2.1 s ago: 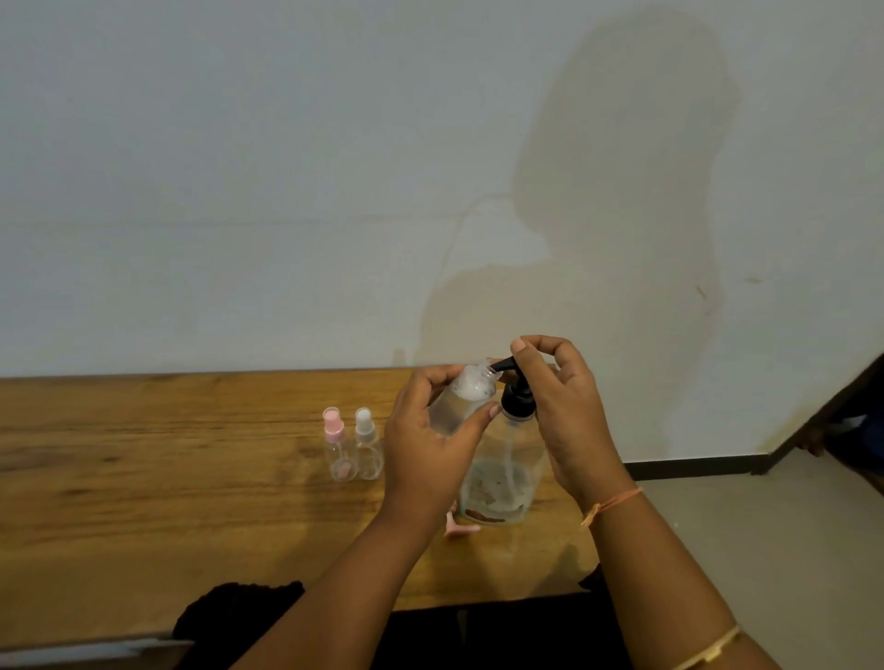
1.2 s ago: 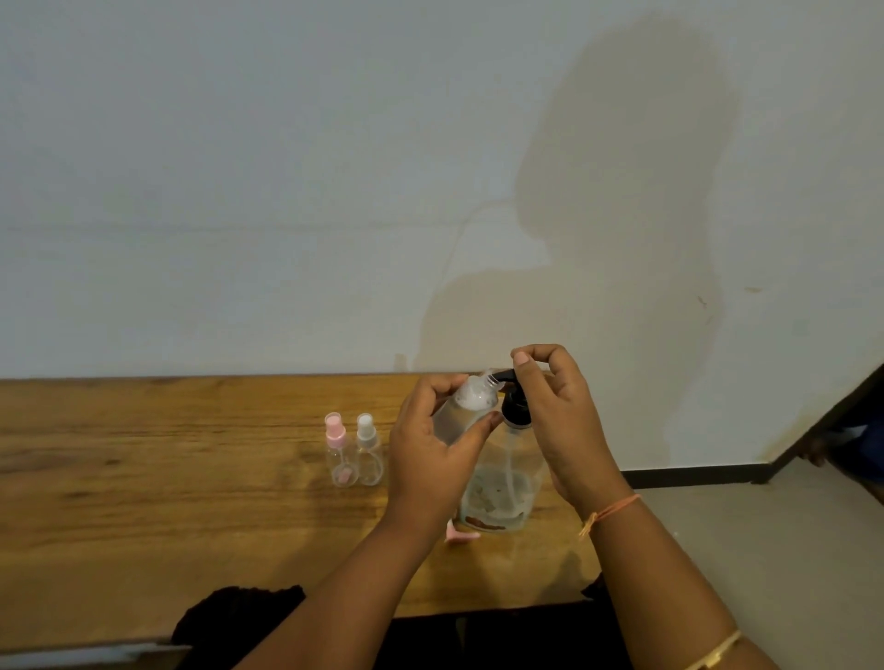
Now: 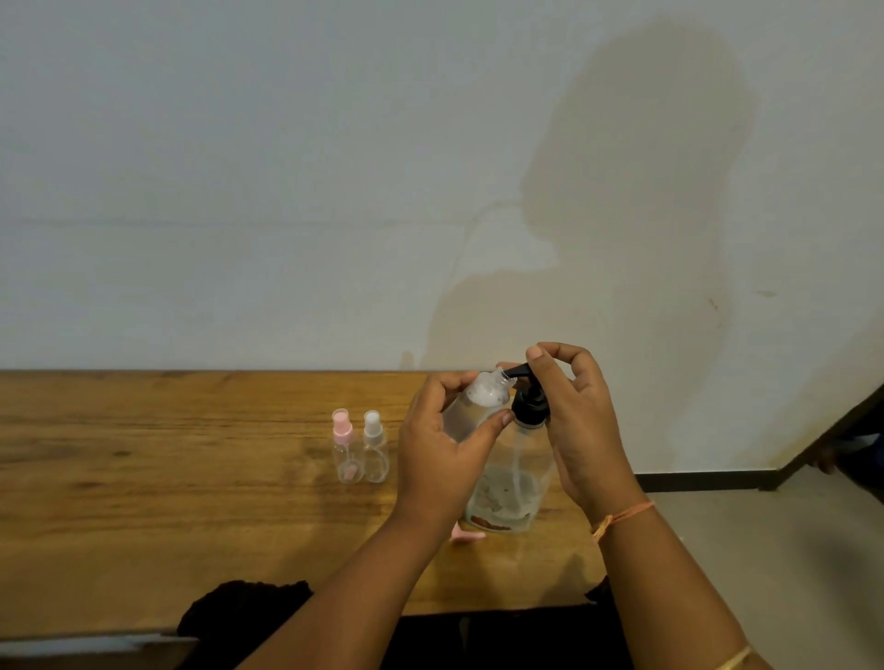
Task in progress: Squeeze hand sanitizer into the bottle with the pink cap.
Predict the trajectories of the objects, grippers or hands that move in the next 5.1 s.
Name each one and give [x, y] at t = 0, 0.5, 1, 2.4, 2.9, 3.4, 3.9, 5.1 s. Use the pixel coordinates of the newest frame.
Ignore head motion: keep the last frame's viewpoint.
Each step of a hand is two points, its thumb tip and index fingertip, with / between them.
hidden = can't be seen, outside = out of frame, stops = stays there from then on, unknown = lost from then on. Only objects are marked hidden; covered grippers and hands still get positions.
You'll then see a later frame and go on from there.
small clear pump bottle: [474, 405] [474, 409] [471, 408] [473, 409] [472, 409] [472, 410] [473, 414] [392, 444]
left hand: [512, 410]/[483, 378] [513, 414]/[484, 383] [507, 413]/[480, 385] [510, 415]/[481, 386] [510, 412]/[478, 384] [510, 415]/[480, 385] [510, 419]/[482, 387] [428, 446]/[391, 419]
right hand: [533, 348]/[530, 345] [534, 346]/[531, 347] [535, 350]/[528, 351] [535, 345]/[530, 350] [533, 350]/[528, 356] [535, 348]/[529, 356] [534, 352]/[529, 354] [564, 363]/[573, 351]

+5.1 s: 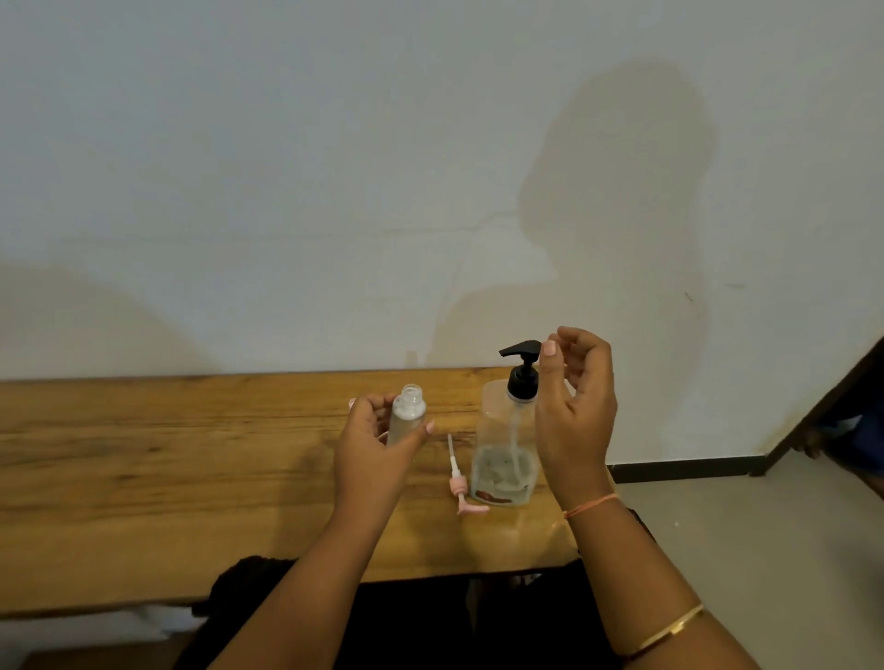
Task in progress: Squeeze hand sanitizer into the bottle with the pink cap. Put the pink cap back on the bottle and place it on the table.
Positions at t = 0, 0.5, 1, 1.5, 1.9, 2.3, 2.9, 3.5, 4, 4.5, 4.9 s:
small clear pump bottle: [405, 420] [404, 466] [408, 480] [411, 490] [413, 490] [413, 491] [415, 491] [413, 455] [423, 439] stops
pink pump cap with tube: [457, 485] [457, 485] [450, 483] [436, 449] [452, 436] [433, 442] [407, 457] [405, 431] [415, 400] [404, 398] [413, 393]
left hand: [436, 421]/[403, 399] [433, 465]/[402, 440] [433, 492]/[408, 461] [430, 498]/[412, 471] [437, 496]/[412, 470] [435, 499]/[412, 473] [436, 503]/[412, 476] [438, 459]/[421, 435] [445, 425]/[429, 403] stops
right hand: [548, 341]/[555, 331] [450, 483]/[433, 469] [447, 502]/[443, 489] [444, 442]/[448, 431] [464, 418]/[466, 422] [441, 424]/[441, 423] [423, 443]/[420, 435] [421, 427]/[413, 378] [420, 403]/[448, 338] [413, 401]/[432, 345] [418, 400]/[434, 344]

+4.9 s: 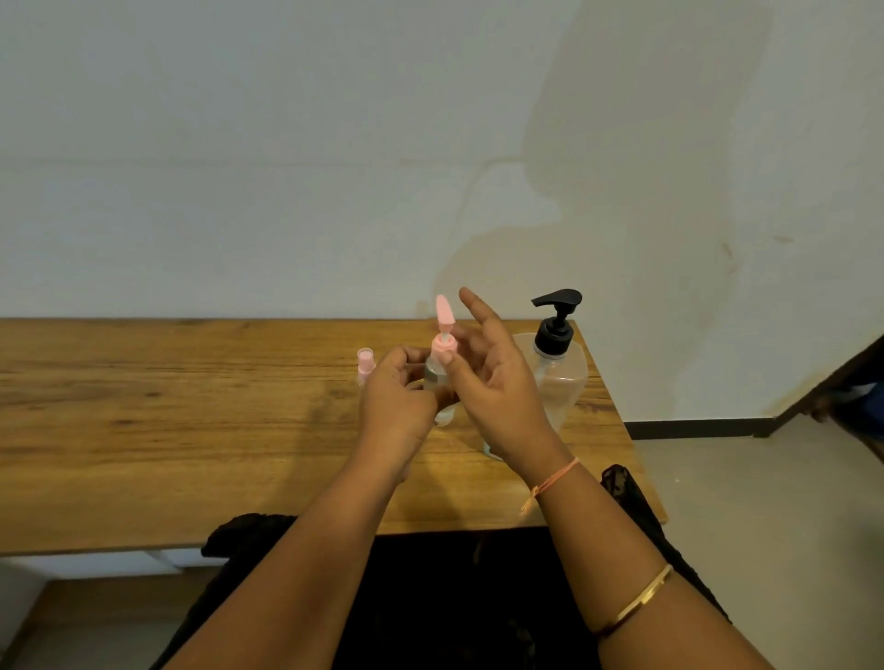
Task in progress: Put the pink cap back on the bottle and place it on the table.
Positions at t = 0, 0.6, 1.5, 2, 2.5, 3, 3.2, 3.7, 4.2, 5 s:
small clear pump bottle: [441, 391] [453, 392] [444, 390] [456, 405] [451, 401] [445, 402] [441, 400] [438, 405] [430, 393] [430, 407]
pink pump cap with tube: [445, 344] [456, 341] [449, 336] [455, 343] [449, 344] [456, 346] [456, 346] [447, 348] [447, 347] [440, 368]
left hand: [460, 375]/[445, 355] [468, 374]/[458, 351] [457, 380]/[446, 345] [471, 403]/[473, 355] [470, 387]/[466, 353] [463, 400]/[466, 377] [462, 395]/[464, 377] [457, 402]/[460, 382] [451, 393]/[449, 368] [393, 418]/[395, 392]
right hand: [437, 352]/[456, 291] [447, 345]/[462, 295] [434, 345]/[433, 319] [446, 351]/[430, 335] [438, 341]/[427, 325] [442, 349]/[429, 335] [442, 345]/[432, 335] [438, 349]/[422, 338] [431, 345]/[424, 334] [430, 369]/[435, 374]

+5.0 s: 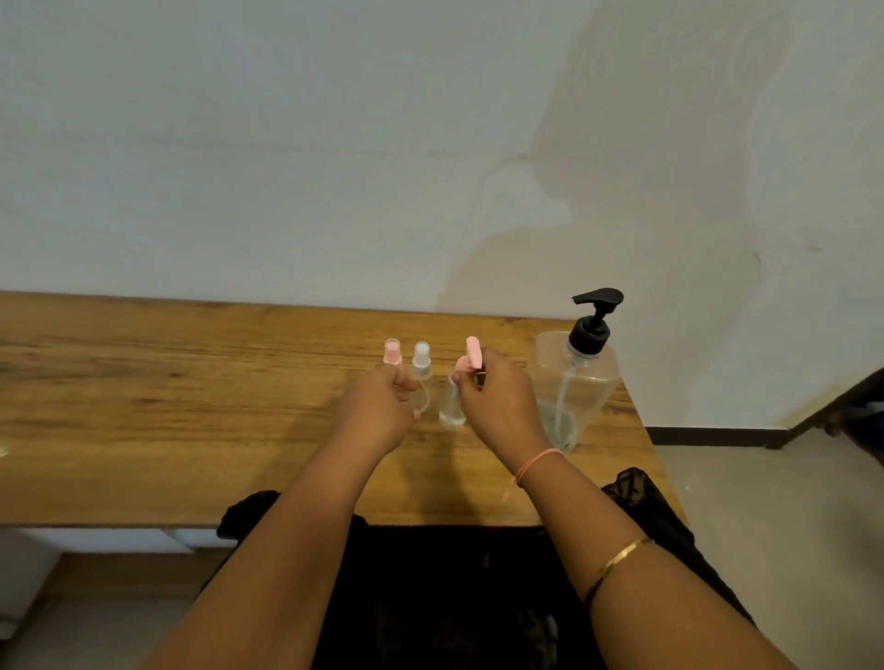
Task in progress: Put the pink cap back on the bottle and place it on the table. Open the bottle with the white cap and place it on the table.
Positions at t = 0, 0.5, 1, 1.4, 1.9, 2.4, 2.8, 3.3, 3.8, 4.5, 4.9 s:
small clear pump bottle: [454, 401] [458, 382] stops
small clear spray bottle: [420, 394] [420, 394] [420, 394] [420, 394] [438, 398] [463, 420] [459, 391] stops
white spray cap with tube: [421, 355] [421, 355] [421, 355] [421, 355] [438, 362] [466, 370] [473, 346] [470, 338] [476, 344] stops
left hand: [417, 410]/[420, 384] [397, 370]/[400, 352] [405, 368]/[407, 347] [418, 359]/[418, 314] [438, 357]/[437, 345] [451, 389]/[449, 332] [475, 390]/[462, 364] [485, 388]/[479, 363] [486, 393]/[482, 370] [480, 394]/[472, 368] [480, 394]/[470, 366]
right hand: [457, 363]/[460, 368] [464, 354]/[463, 352] [464, 352]/[482, 328] [479, 359]/[486, 323] [457, 379]/[464, 339] [448, 386]/[453, 370] [447, 360]/[461, 353] [456, 353]/[454, 350] [454, 359]/[480, 322] [446, 360]/[485, 310] [454, 360]/[489, 298]

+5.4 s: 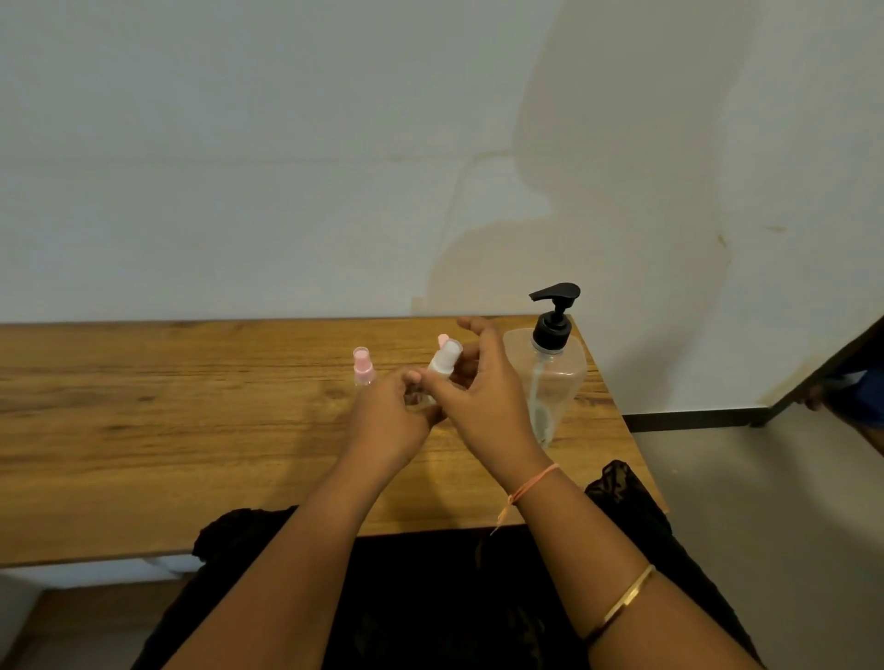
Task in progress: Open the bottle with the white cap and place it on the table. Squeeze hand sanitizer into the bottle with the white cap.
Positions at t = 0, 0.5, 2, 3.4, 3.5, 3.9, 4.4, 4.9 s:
small clear spray bottle: [424, 398] [422, 399] [331, 381] [431, 377] [447, 369] [482, 330] [493, 316] [492, 327]
white spray cap with tube: [446, 358] [449, 365] [478, 365] [436, 452] stops
left hand: [448, 400]/[440, 370] [450, 410]/[438, 377] [340, 387]/[327, 367] [460, 381]/[439, 338] [475, 379]/[452, 323] [499, 343]/[470, 277] [523, 334]/[495, 282] [525, 340]/[505, 291]
right hand: [413, 367]/[450, 315] [421, 373]/[453, 325] [461, 360]/[464, 340] [552, 306]/[548, 288] [566, 303]/[565, 271] [558, 299]/[549, 279] [558, 302]/[549, 281] [560, 308]/[548, 295]

